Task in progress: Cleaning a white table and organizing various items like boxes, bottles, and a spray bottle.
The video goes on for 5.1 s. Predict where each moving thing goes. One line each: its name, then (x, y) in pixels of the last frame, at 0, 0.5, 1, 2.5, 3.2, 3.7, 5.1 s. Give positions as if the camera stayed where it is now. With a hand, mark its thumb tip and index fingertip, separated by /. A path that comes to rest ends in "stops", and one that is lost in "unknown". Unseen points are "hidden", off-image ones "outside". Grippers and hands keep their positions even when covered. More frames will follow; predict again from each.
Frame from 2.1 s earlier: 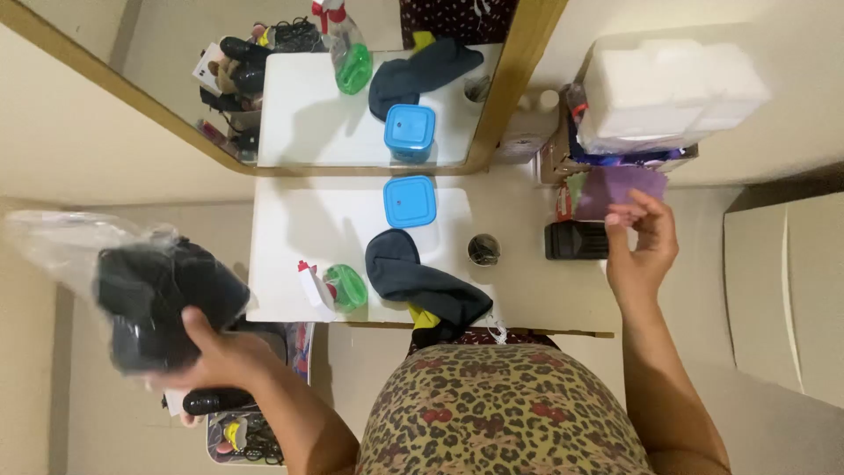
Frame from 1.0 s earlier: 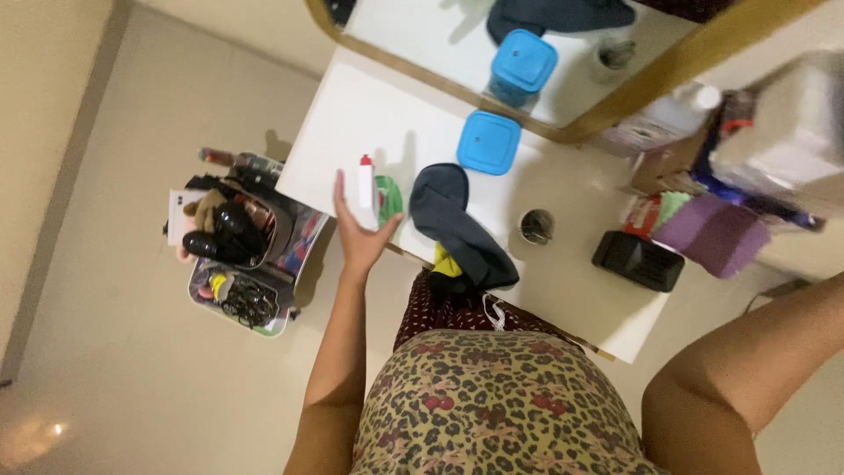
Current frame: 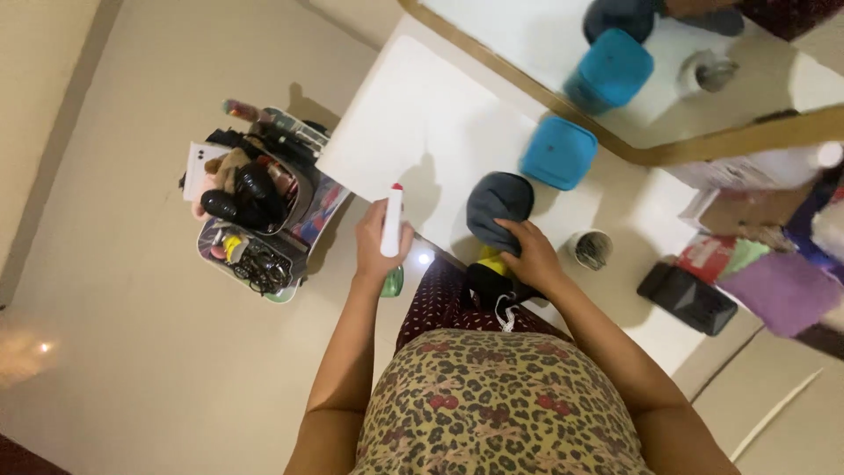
green spray bottle with white and red head: (392, 235) (391, 156) (383, 150) (360, 197) (351, 176) (311, 193) (315, 174)
gray and yellow cleaning cloth: (498, 231) (495, 151) (431, 97) (415, 148) (464, 81) (434, 190) (483, 146)
left hand: (406, 223)/(398, 203) (421, 186)/(412, 164) (418, 187)/(404, 165) (412, 220)/(397, 194) (395, 204)/(397, 191) (354, 222)/(352, 198) (359, 209)/(359, 183)
right hand: (503, 255)/(497, 219) (460, 179)/(456, 148) (410, 140)/(387, 124) (409, 192)/(388, 181) (452, 85)/(454, 83) (426, 227)/(421, 231) (496, 168)/(502, 141)

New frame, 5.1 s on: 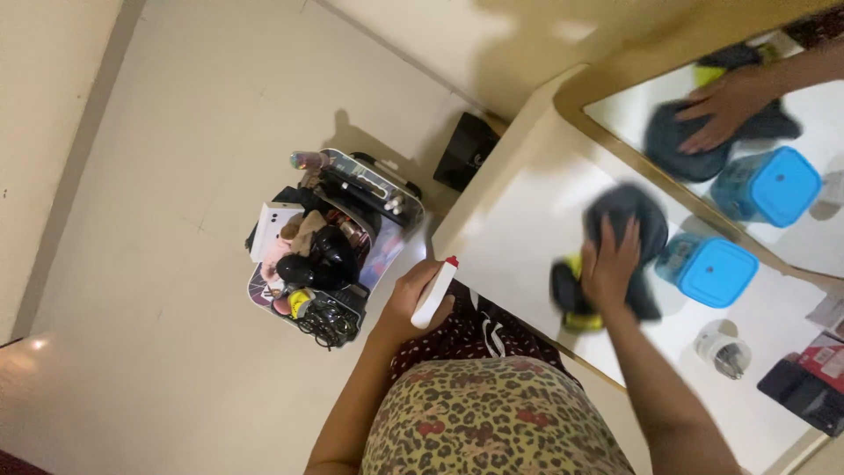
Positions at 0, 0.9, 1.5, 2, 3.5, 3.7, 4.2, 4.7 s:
green spray bottle with white and red head: (433, 297) (430, 305) (507, 248) (494, 280) (460, 322) (452, 324) (451, 343) (496, 306)
gray and yellow cleaning cloth: (612, 257) (535, 272) (598, 307) (555, 205) (503, 219) (544, 288) (501, 214) (581, 333)
left hand: (449, 300)/(451, 265) (450, 308)/(452, 274) (523, 256)/(519, 225) (523, 280)/(515, 247) (485, 319)/(478, 287) (476, 322)/(469, 290) (475, 335)/(466, 314) (511, 309)/(505, 294)
right hand: (587, 243)/(605, 216) (505, 281)/(492, 259) (564, 296)/(568, 272) (516, 200)/(514, 171) (470, 232)/(455, 203) (511, 295)/(501, 270) (471, 220)/(455, 200) (546, 332)/(541, 311)

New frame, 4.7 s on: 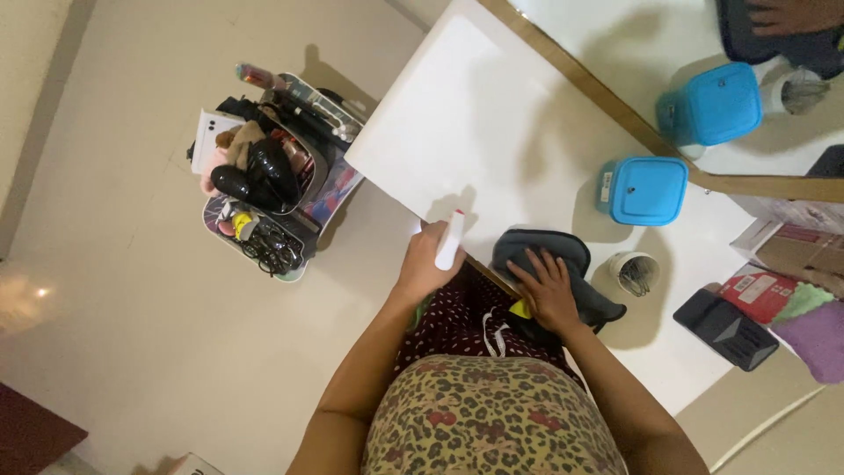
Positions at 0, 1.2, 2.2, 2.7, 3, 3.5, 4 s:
green spray bottle with white and red head: (446, 249) (390, 268) (358, 231) (371, 225) (356, 247) (349, 241) (355, 253)
gray and yellow cleaning cloth: (551, 281) (512, 241) (479, 222) (503, 226) (415, 131) (529, 266) (399, 158)
left hand: (461, 250)/(455, 237) (408, 262)/(401, 231) (374, 220)/(365, 201) (388, 217)/(377, 197) (373, 235)/(362, 216) (365, 228)/(354, 210) (372, 243)/(362, 223)
right hand: (516, 284)/(508, 262) (550, 233)/(550, 196) (467, 255)/(443, 225) (491, 251)/(471, 215) (393, 158)/(374, 120) (517, 285)/(490, 261) (374, 177)/(353, 153)

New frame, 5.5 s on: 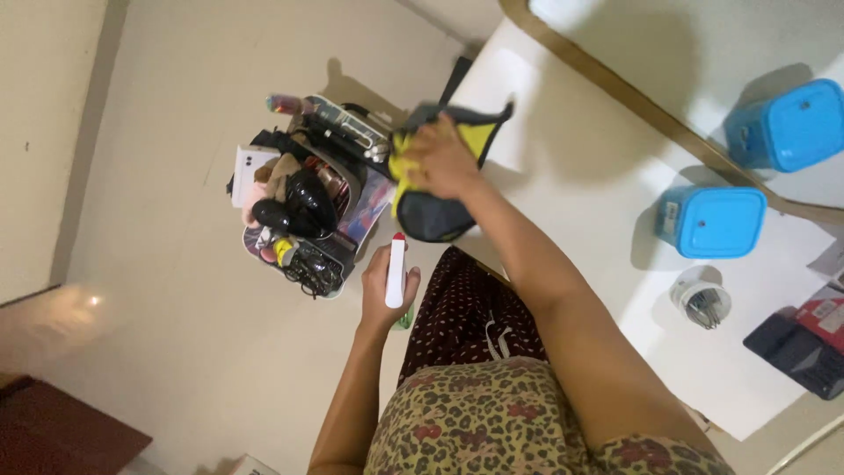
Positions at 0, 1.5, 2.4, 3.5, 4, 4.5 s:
green spray bottle with white and red head: (397, 280) (411, 328) (462, 323) (489, 275) (468, 302) (448, 329)
gray and yellow cleaning cloth: (442, 168) (545, 280) (545, 280) (547, 285) (558, 242) (564, 208)
container with blue square lid: (713, 222) (535, 201) (486, 268) stops
small clear cup of hairpins: (703, 303) (703, 303) (650, 291) (466, 255) stops
left hand: (415, 268)/(404, 246) (430, 316)/(421, 294) (482, 324)/(484, 294) (503, 284)/(502, 260) (499, 308)/(493, 276) (476, 334)/(472, 300)
right hand: (408, 183)/(400, 170) (485, 201)/(524, 132) (609, 288)/(641, 246) (515, 304)/(536, 282) (523, 236)/(549, 207) (551, 204)/(549, 171)

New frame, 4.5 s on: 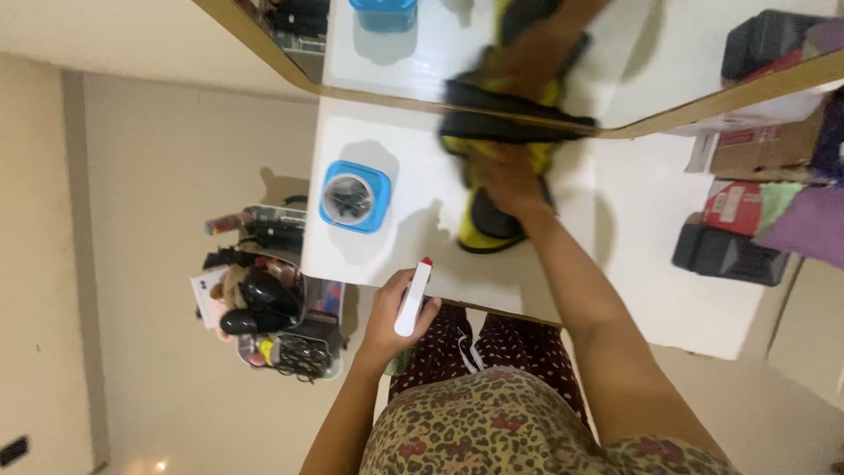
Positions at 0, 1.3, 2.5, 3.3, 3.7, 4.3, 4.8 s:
green spray bottle with white and red head: (411, 305) (431, 307) (435, 310) (433, 302) (439, 298) (437, 307) (427, 305)
gray and yellow cleaning cloth: (504, 174) (553, 253) (501, 230) (473, 230) (580, 194) (554, 142) (481, 158)
left hand: (438, 300)/(425, 272) (449, 297)/(437, 274) (446, 296)/(430, 284) (444, 287)/(427, 274) (450, 284)/(431, 267) (447, 292)/(429, 277) (434, 288)/(417, 274)
right hand: (483, 172)/(468, 145) (519, 264)/(505, 250) (477, 251)/(451, 242) (460, 252)/(444, 253) (549, 185)/(542, 177) (558, 150)/(535, 112) (464, 192)/(445, 161)

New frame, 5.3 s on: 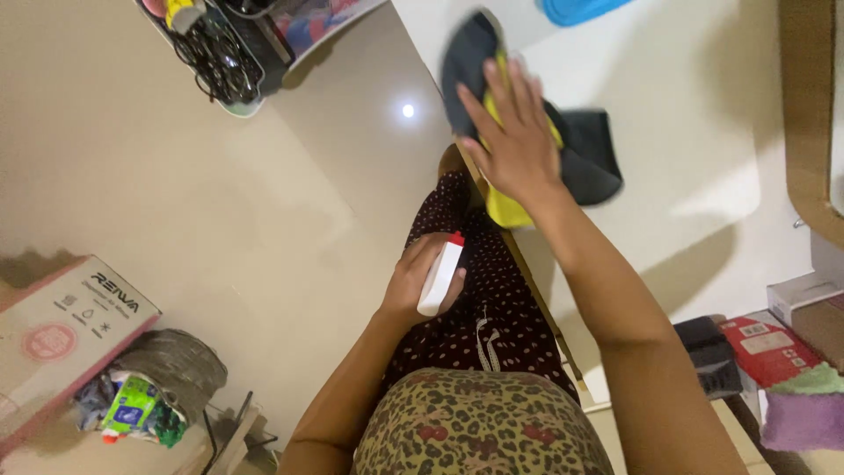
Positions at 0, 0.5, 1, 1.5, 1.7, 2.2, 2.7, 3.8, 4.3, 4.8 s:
green spray bottle with white and red head: (439, 277) (434, 265) (459, 295) (467, 313) (469, 320) (465, 317) (453, 320) (482, 319) (487, 351) (468, 354)
gray and yellow cleaning cloth: (525, 129) (543, 224) (580, 202) (554, 348) (629, 288) (542, 405) (556, 316) (534, 362) (588, 386) (605, 396)
left hand: (460, 268)/(456, 239) (454, 257)/(453, 225) (476, 294)/(487, 270) (486, 316)/(498, 288) (487, 323)/(503, 295) (485, 320)/(498, 294) (473, 323)/(486, 297) (498, 322)/(517, 297) (506, 351)/(521, 327) (492, 351)/(500, 329)
right hand: (462, 143)/(461, 88) (494, 229)/(494, 194) (527, 166)/(551, 131) (532, 310)/(551, 292) (597, 233)/(633, 218) (504, 395)/(530, 377) (502, 290)/(527, 268) (504, 331)/(521, 313) (540, 362)/(555, 353) (808, 299)/outside

